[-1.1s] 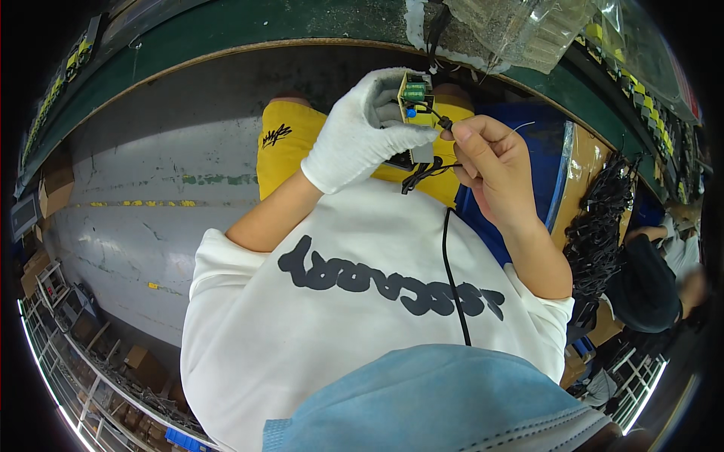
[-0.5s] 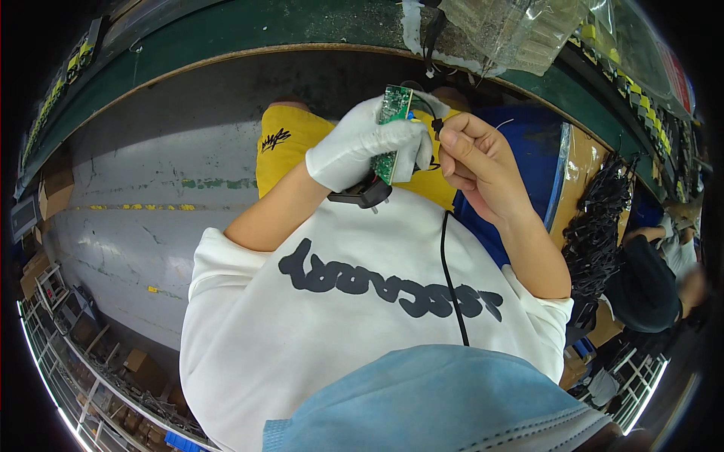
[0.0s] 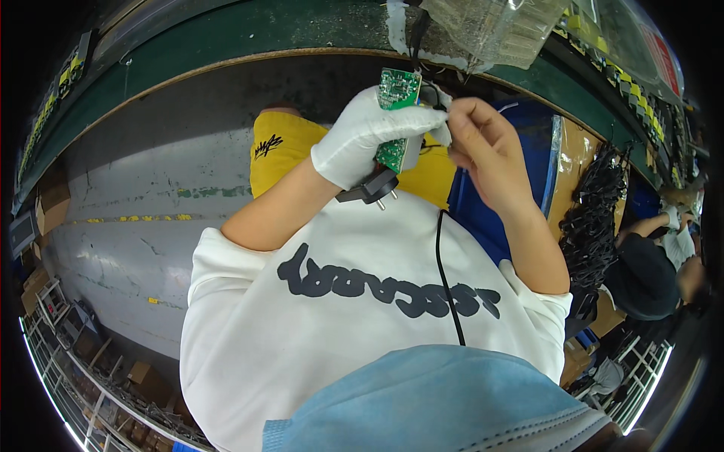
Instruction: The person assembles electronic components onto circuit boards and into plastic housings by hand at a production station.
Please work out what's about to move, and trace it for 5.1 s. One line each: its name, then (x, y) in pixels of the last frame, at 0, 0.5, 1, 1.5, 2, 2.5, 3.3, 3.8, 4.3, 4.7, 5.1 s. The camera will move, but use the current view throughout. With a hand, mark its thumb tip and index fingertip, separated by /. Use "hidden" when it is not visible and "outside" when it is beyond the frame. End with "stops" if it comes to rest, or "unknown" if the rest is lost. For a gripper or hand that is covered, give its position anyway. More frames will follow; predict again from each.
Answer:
green circuit board with black plug housing: (396, 120) (426, 97) (431, 95) (431, 98) (434, 90) (437, 90) (408, 96) hidden hidden hidden hidden
thin silver solder wire: (506, 107) (497, 87) (477, 85) (494, 87) (482, 86) (481, 80) (483, 138) hidden hidden hidden hidden
left hand: (434, 113)/(442, 115) (473, 112)/(455, 99) (481, 114)/(458, 101) (479, 116)/(459, 103) (484, 107)/(465, 105) (484, 107)/(464, 102) (448, 115)/(428, 103) unknown
right hand: (456, 111)/(443, 108) (502, 110)/(492, 101) (485, 105)/(487, 97) (503, 104)/(499, 99) (498, 103)/(503, 102) (492, 96)/(497, 93) (478, 141)/(474, 135) (406, 200)/(401, 223) (422, 204)/(408, 215) (428, 191)/(419, 202) (436, 168)/(431, 179)

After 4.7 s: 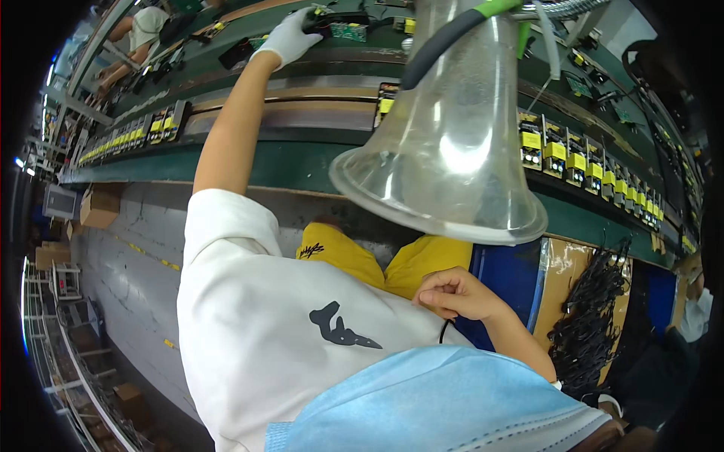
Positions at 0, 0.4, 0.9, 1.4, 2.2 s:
green circuit board with black plug housing: (321, 17) (245, 58) hidden hidden hidden
green circuit board with black plug housing: (176, 120) (185, 116) (216, 122) (424, 275) (372, 263)
left hand: (310, 36)/(306, 12) (199, 111)/(172, 112) (226, 126)/(211, 119) (395, 287)/(398, 245) (345, 263)/(349, 214)
right hand: (423, 300)/(418, 308) (430, 285)/(427, 292) (418, 289)/(417, 286) (407, 305)/(425, 259) (613, 227)/(619, 237)

